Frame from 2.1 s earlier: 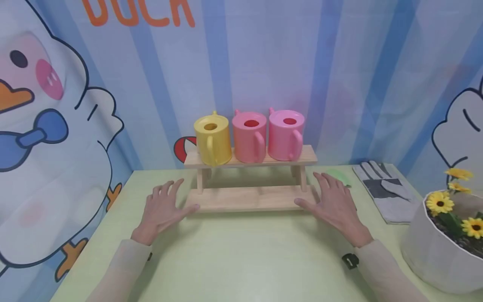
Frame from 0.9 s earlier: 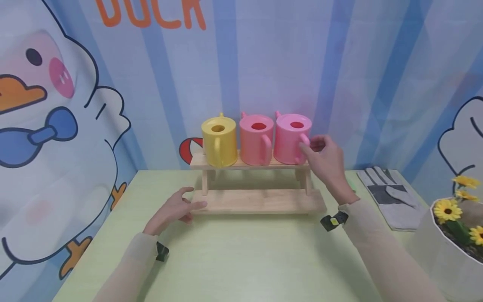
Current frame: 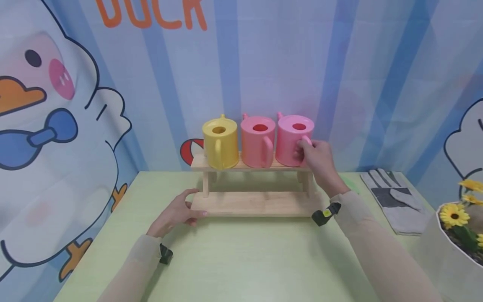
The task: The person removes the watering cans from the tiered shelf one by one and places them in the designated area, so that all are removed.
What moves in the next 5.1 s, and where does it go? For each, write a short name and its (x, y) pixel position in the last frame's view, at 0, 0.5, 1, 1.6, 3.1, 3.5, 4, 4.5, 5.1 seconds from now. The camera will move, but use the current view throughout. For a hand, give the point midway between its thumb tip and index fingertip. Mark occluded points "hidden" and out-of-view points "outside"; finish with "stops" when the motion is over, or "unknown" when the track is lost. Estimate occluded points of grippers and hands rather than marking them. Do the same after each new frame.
light pink watering can: (294, 140) (294, 140) (295, 141) (298, 145) (314, 186) (314, 201) (317, 213) (320, 223) (317, 230)
right hand: (292, 145) (296, 147) (300, 149) (304, 155) (323, 199) (322, 213) (324, 225) (325, 234) (322, 240)

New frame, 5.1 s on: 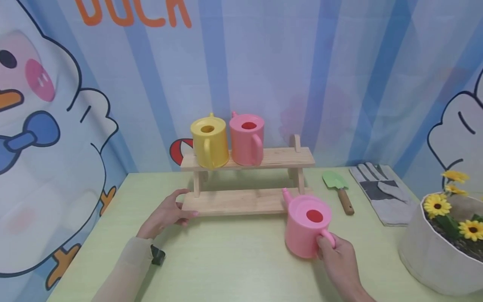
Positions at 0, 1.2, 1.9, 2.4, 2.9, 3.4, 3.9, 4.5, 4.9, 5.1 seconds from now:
light pink watering can: (307, 226) (307, 231) (308, 231) (303, 237) stops
right hand: (313, 236) (310, 242) (313, 236) (322, 224) (311, 194) (284, 166) (262, 148) (254, 144) stops

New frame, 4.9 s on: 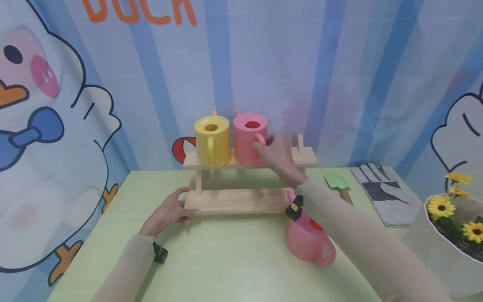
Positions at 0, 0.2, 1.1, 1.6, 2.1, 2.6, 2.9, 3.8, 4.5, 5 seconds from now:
coral pink watering can: (250, 138) (250, 139) (251, 138) (252, 138) (256, 137) (261, 138) (264, 143) (267, 167) (268, 194) (265, 213)
right hand: (256, 144) (254, 145) (253, 146) (258, 145) (263, 144) (269, 149) (272, 155) (276, 180) (275, 206) (275, 224)

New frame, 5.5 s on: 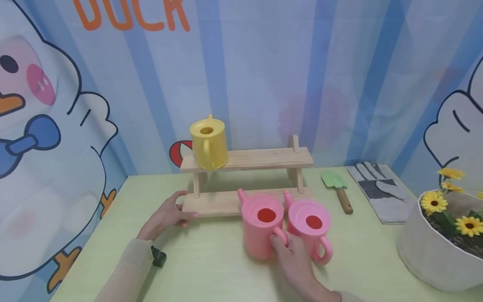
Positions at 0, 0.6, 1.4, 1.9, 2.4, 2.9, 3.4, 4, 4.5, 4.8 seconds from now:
coral pink watering can: (262, 226) (264, 233) (266, 235) stops
right hand: (271, 234) (272, 241) (273, 247) (272, 247) (274, 243) (280, 236) (287, 215) (265, 193) (245, 176) (233, 164)

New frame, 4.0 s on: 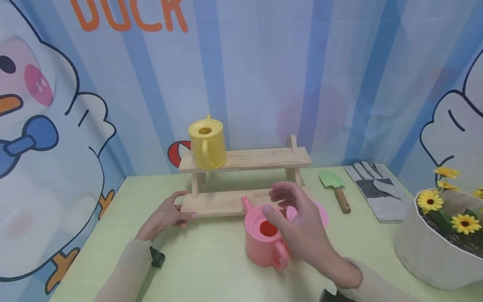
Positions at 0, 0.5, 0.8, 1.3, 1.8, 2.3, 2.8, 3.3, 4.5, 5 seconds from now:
right hand: (263, 193) (243, 175) (231, 164) (220, 156) (211, 155) (205, 155) (202, 157) (201, 155) (209, 155) (212, 162)

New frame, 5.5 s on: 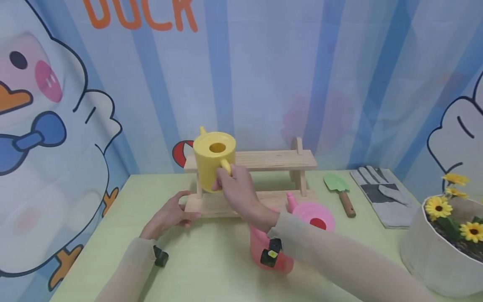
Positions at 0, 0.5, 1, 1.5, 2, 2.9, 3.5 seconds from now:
yellow watering can: (215, 160) (214, 178) (216, 200) (216, 218) (219, 227) (218, 232) (218, 234)
right hand: (219, 176) (221, 196) (221, 217) (221, 233) (223, 241) (220, 248) (221, 251)

